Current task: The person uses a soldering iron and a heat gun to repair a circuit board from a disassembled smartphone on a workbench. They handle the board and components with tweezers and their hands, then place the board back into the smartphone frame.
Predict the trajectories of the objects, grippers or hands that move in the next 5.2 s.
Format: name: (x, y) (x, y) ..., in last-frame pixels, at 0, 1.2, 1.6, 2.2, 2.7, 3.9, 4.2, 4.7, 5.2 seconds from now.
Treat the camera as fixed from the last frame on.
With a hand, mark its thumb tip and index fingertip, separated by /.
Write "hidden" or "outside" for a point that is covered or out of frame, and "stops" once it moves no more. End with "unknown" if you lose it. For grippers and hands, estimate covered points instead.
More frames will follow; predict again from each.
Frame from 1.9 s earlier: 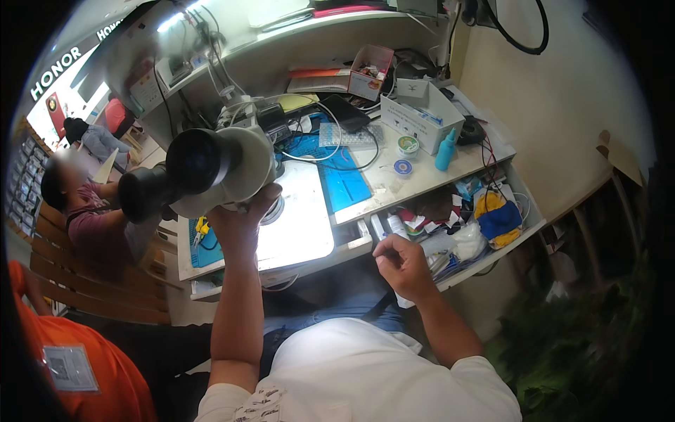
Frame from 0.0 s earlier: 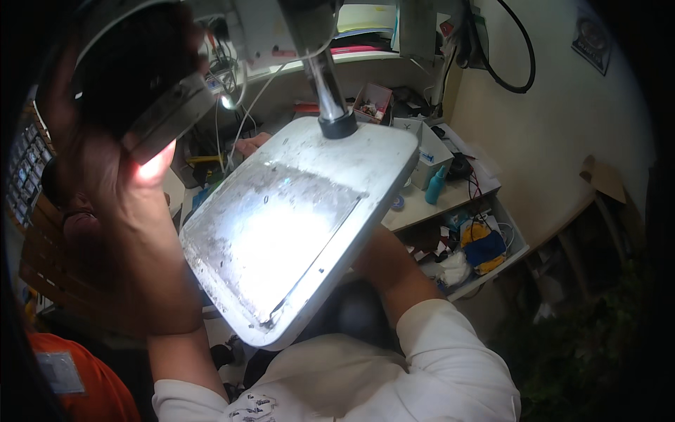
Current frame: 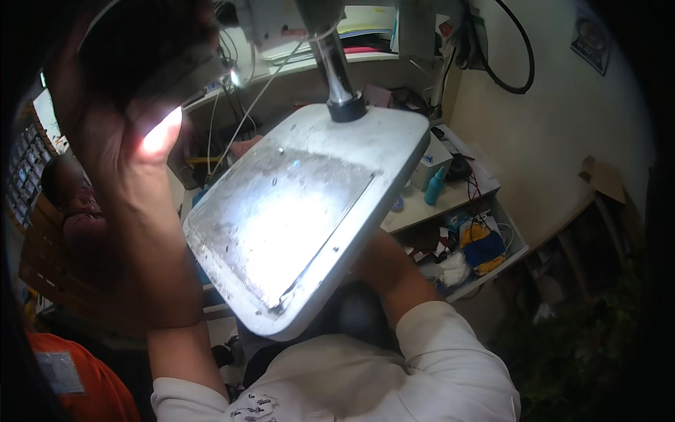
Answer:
left hand: (98, 23)/outside outside outside outside (217, 107)/(220, 109) (223, 89)/(220, 87) (223, 101)/(217, 91) (236, 272)/(234, 252) (253, 318)/(256, 306)
right hand: (261, 153)/(260, 147) (337, 231)/(335, 206) (336, 232)/(333, 209) (342, 229)/(341, 212) (342, 231)/(339, 220) (312, 251)/(309, 238) (325, 237)/(308, 220) (294, 239)/(288, 228) (336, 297)/(325, 284)

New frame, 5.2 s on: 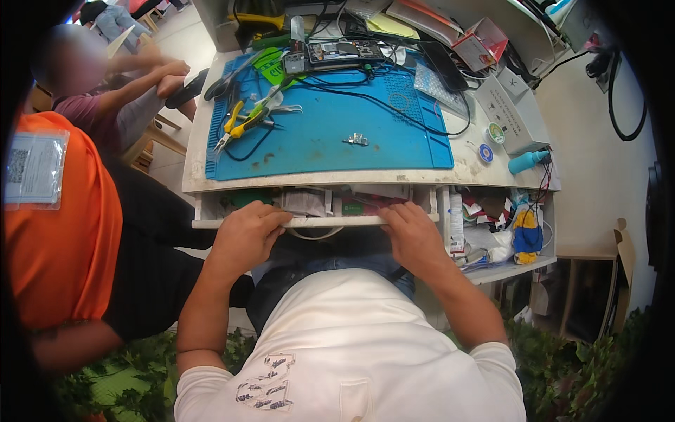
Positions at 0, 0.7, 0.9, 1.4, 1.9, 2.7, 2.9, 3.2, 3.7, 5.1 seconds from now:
wide white desk drawer: (316, 209) (316, 232) (316, 231) (318, 233) (323, 213) (336, 211) stops
green rubber air blower: (245, 199) (245, 199) (245, 199) (245, 239) (251, 137) (345, 102) (341, 100) (344, 98) (346, 102) (336, 98)
left hand: (280, 233)/(288, 219) (231, 282)/(227, 266) (234, 276)/(232, 264) (244, 254)/(251, 227) (231, 138)/(252, 105) (365, 78)/(353, 87) (361, 83)/(348, 90) (366, 78)/(357, 88) (365, 88)/(355, 94) (354, 79)/(346, 92)
right hand: (387, 231)/(382, 213) (389, 273)/(394, 260) (390, 274)/(398, 261) (372, 274)/(377, 264) (365, 187)/(372, 171) (357, 153)/(363, 143) (358, 155)/(364, 142) (358, 155)/(364, 142) (359, 157)/(364, 142) (360, 149)/(363, 145)

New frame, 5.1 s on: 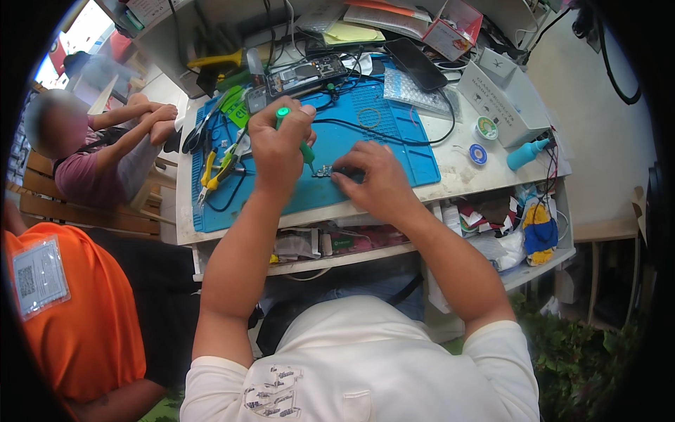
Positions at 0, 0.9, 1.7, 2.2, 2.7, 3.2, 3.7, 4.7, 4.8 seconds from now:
left hand: (304, 112)/(300, 128) (302, 101)/(298, 122) (298, 112)/(303, 116) (307, 98)/(308, 116) (307, 101)/(308, 114) (300, 102)/(302, 113) (306, 95)/(305, 109) (309, 116)/(307, 124) (307, 113)/(305, 122)

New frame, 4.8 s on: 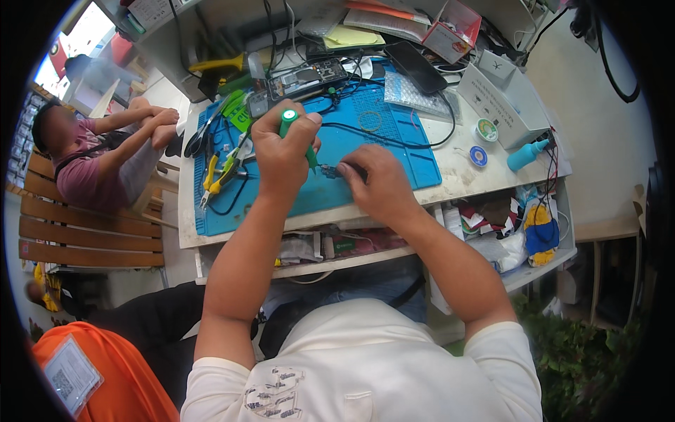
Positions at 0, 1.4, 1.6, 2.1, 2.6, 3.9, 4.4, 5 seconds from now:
left hand: (309, 117)/(307, 125) (315, 106)/(313, 116) (316, 104)/(313, 113) (315, 104)/(309, 116) (319, 106)/(310, 116) (328, 102)/(327, 120) (310, 102)/(306, 118) (317, 109)/(317, 119)

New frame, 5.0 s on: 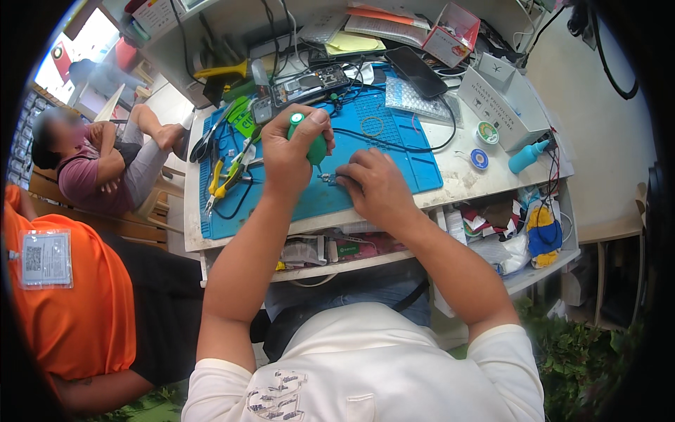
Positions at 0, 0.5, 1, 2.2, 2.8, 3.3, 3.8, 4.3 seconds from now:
green rubber air blower: (309, 142) (311, 139) (312, 138) (307, 144) (310, 142) (311, 145) (317, 149) (325, 149)
left hand: (320, 115)/(320, 125) (319, 107)/(316, 123) (317, 109)/(322, 117) (323, 123)/(315, 133) (324, 115)/(316, 127) (327, 115)/(320, 127) (334, 128)/(326, 136) (342, 135)/(336, 142)
right hand: (341, 181)/(341, 175) (341, 181)/(341, 174) (345, 183)/(346, 178) (344, 190)/(344, 181) (341, 189)/(345, 181) (343, 189)/(344, 180) (339, 195)/(341, 161) (338, 195)/(342, 149)

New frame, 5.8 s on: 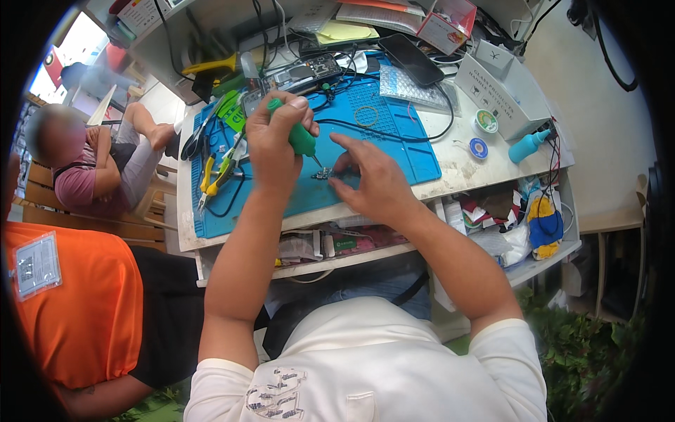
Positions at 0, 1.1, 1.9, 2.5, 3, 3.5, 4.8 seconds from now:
green rubber air blower: (296, 134) (292, 135) (296, 136) (298, 137) (280, 136) (299, 128) (299, 132)
left hand: (298, 100)/(298, 108) (300, 100)/(307, 107) (301, 106)/(308, 112) (298, 106)/(307, 112) (304, 119)/(298, 116) (305, 99)/(309, 107) (310, 108)/(306, 115)
right hand: (336, 183)/(333, 135) (340, 177)/(329, 145) (333, 182)/(327, 149) (332, 184)/(330, 175) (334, 179)/(339, 175) (336, 174)/(339, 170) (340, 178)/(335, 164)

